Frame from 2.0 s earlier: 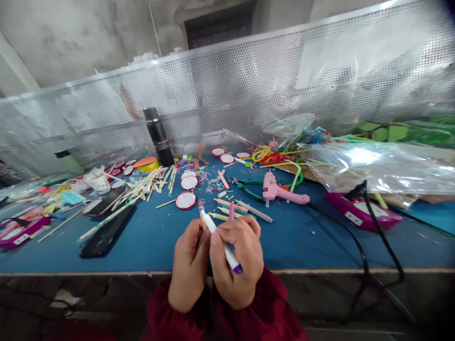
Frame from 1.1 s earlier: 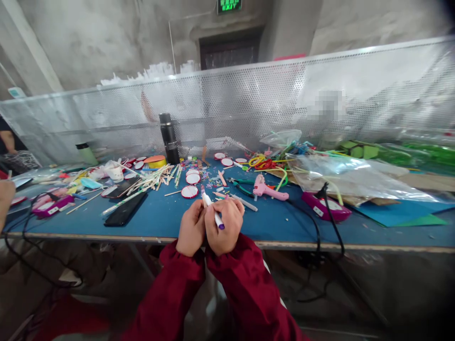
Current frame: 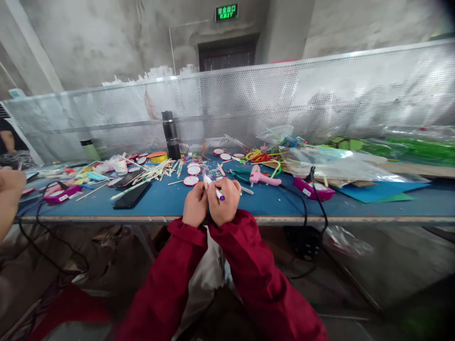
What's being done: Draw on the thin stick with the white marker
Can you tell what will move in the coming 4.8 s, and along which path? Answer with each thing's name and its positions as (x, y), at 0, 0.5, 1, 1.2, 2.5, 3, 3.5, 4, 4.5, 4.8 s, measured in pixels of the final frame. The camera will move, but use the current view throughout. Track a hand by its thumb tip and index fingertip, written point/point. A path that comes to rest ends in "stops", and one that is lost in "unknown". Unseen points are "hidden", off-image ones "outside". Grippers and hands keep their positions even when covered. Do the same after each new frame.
right hand: (212, 183)/(212, 190) (215, 183)/(213, 190) (221, 183)/(221, 190) stops

